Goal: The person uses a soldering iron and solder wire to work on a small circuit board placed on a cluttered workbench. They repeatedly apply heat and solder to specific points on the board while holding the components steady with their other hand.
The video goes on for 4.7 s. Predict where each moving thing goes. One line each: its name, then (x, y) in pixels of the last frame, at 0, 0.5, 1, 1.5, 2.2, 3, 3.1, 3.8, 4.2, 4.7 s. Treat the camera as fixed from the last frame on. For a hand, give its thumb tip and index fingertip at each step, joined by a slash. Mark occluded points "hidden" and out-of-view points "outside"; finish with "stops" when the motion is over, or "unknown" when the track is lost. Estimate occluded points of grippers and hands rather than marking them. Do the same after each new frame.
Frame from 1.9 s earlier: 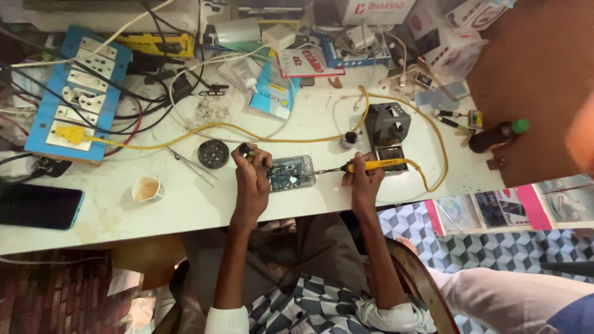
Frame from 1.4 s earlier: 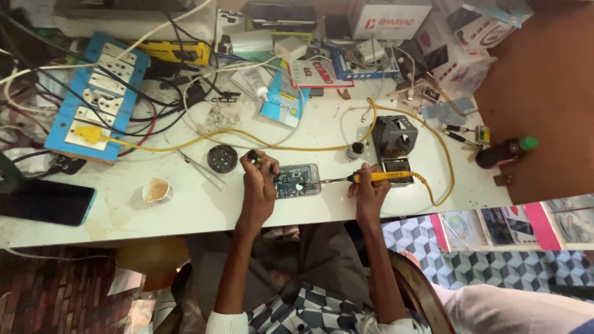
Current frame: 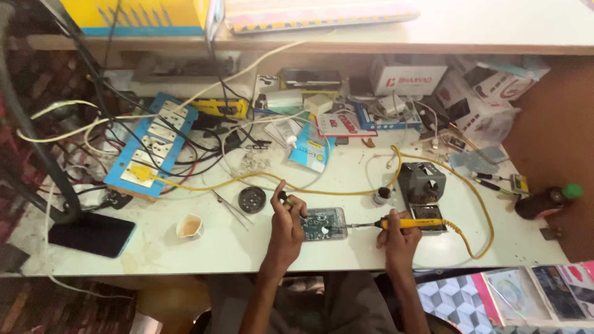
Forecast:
yellow soldering iron: (394, 224) (394, 219) (389, 215) (389, 215) (385, 215) (390, 216) (385, 217) (387, 216) (388, 216) (392, 219)
left hand: (296, 198)/(283, 175) (295, 201)/(285, 183) (293, 199)/(285, 180) (294, 198)/(287, 184) stops

